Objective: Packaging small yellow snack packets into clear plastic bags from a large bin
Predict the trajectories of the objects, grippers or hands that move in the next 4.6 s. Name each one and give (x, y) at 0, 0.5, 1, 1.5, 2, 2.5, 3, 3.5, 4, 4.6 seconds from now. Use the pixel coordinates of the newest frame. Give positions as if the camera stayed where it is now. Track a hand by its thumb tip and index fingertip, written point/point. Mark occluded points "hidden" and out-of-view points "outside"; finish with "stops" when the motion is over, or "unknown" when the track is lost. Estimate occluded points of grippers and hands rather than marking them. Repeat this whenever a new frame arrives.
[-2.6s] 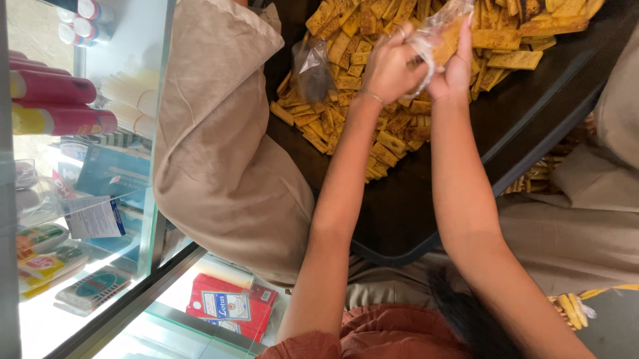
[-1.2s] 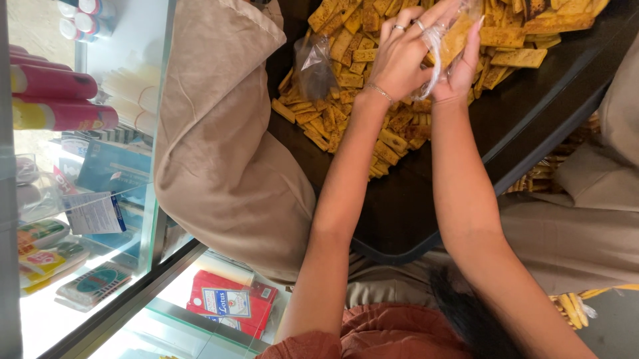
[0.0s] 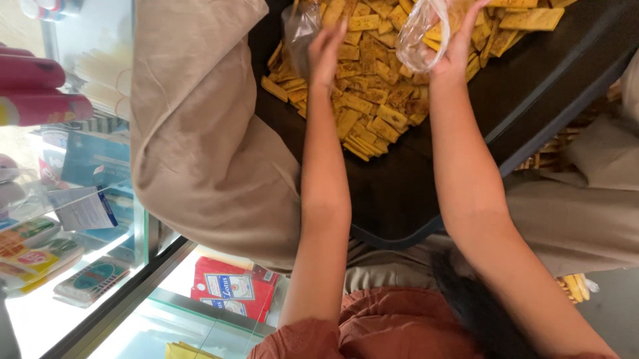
clear plastic bag of yellow snacks: (427, 30) (439, 40) (435, 43) (432, 48) (428, 48) (426, 51) (428, 50) (425, 52) (430, 41) (448, 16)
left hand: (342, 33)/(344, 30) (345, 119)/(340, 114) (351, 122)/(345, 118) (361, 104)/(340, 93) (365, 111)/(346, 94) (360, 117)/(346, 103) (348, 116)/(342, 118) (358, 112)/(348, 114) (361, 107)/(357, 104) (391, 30)/(402, 2)
right hand: (488, 4)/outside (493, 2)/outside outside (475, 17)/(444, 13) (475, 15)/(441, 20) (471, 15)/(436, 13) (476, 16)/(440, 22) (476, 18)/(445, 20) (488, 18)/(455, 14) (507, 18)/(470, 3)

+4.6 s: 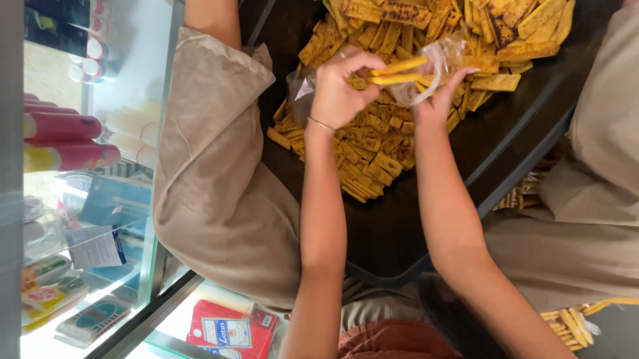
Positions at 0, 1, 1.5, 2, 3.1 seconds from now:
small stack of yellow snack slices: (399, 72) (411, 69) (423, 79) (436, 73) (430, 75)
left hand: (378, 85)/(385, 65) (396, 83)/(405, 66) (404, 88)/(414, 72) (415, 97)/(425, 86) (413, 97)/(420, 79)
right hand: (480, 72)/(450, 59) (473, 63)/(439, 47) (478, 59)/(443, 42) (473, 62)/(442, 48) (458, 66)/(426, 56)

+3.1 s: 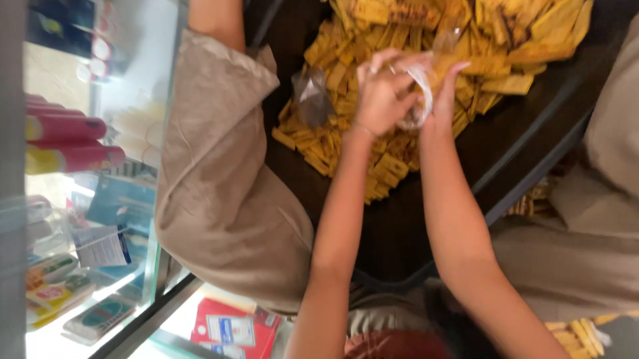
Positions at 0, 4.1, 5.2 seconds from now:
clear plastic bag of yellow snacks: (431, 76) hidden (433, 54)
left hand: (417, 97)/(424, 79) (393, 143)/(399, 141) (386, 159)/(382, 150)

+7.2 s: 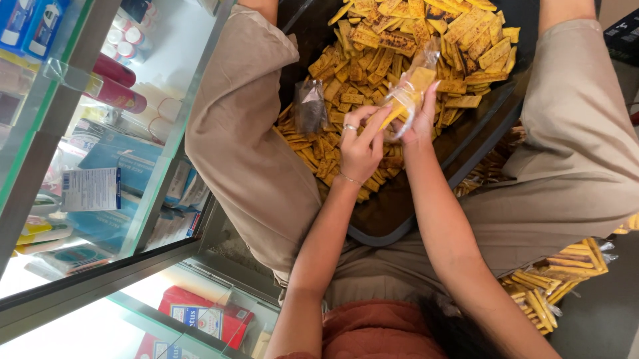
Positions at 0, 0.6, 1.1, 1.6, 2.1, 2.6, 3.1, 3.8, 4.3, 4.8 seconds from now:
clear plastic bag of yellow snacks: (413, 92) (409, 93) (406, 95) (397, 98) (400, 98) (383, 106) (387, 103) (379, 104) stops
left hand: (383, 120)/(393, 106) (383, 122)/(391, 106) (393, 130)/(393, 109) (385, 126)/(386, 115) (397, 128)/(393, 110) (374, 121)/(372, 121) (385, 128)/(389, 117) (374, 119)/(373, 117) (377, 121)/(373, 99) (376, 119)/(375, 103)
right hand: (438, 82)/(413, 76) (429, 85)/(414, 76) (425, 88)/(405, 79) (418, 89)/(398, 78) (419, 90)/(399, 81) (404, 101)/(384, 83) (394, 101)/(385, 88) (394, 100)/(379, 94) (406, 96)/(383, 84) (396, 104)/(383, 95)

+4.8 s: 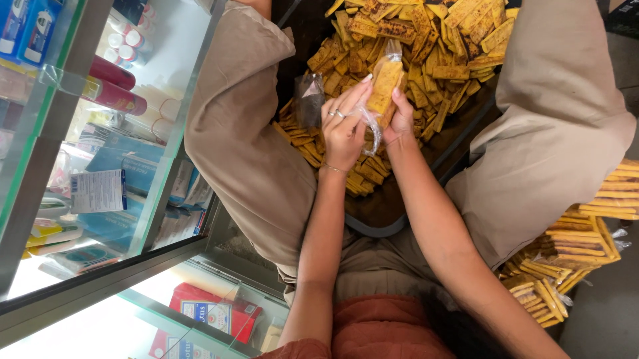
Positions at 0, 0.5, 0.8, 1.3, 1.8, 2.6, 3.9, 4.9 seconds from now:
clear plastic bag of yellow snacks: (382, 92) (411, 83) (423, 102) (454, 114) (452, 117) (437, 80) (416, 84) (412, 82)
yellow snack slice: hidden hidden hidden hidden hidden (391, 49) (413, 82) hidden
left hand: (376, 106)/(374, 90) (370, 94)/(375, 79) (375, 73)/(371, 88) (354, 184)/(350, 177) (357, 174)/(354, 170) (380, 64)/(374, 51) (398, 109)/(408, 97) (397, 105)/(400, 90)
right hand: (399, 89)/(385, 81) (438, 68)/(419, 54) (420, 98)/(451, 78) (479, 96)/(459, 85) (478, 98)/(463, 90) (469, 73)/(452, 59) (436, 80)/(420, 75) (435, 80)/(416, 72)

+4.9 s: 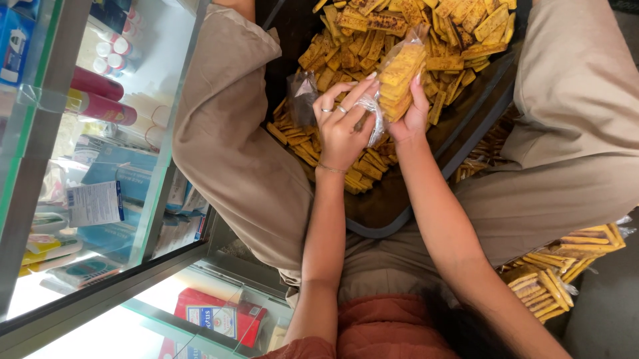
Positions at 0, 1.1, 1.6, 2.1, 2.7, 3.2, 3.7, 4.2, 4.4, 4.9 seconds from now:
clear plastic bag of yellow snacks: (395, 82) (391, 86) (419, 114) (446, 120) (432, 119) (418, 93) (445, 74) (439, 76) (434, 83) (426, 81)
yellow snack slice: hidden hidden hidden hidden hidden (357, 97) (386, 111) (377, 93) (401, 99) (412, 96)
left hand: (379, 106)/(380, 92) (381, 101)/(375, 85) (350, 95)/(351, 97) (355, 171)/(348, 168) (358, 162)/(356, 163) (349, 106)/(345, 97) (372, 116)/(366, 106) (368, 109)/(363, 98) (376, 112)/(376, 98) (396, 115)/(395, 100)
right hand: (419, 77)/(401, 70) (413, 77)/(395, 72) (451, 89)/(435, 79) (481, 97)/(443, 76) (445, 92)/(450, 81) (452, 82)/(437, 69) (463, 80)/(453, 62) (459, 81)/(451, 64) (455, 84)/(444, 65) (450, 84)/(433, 70)

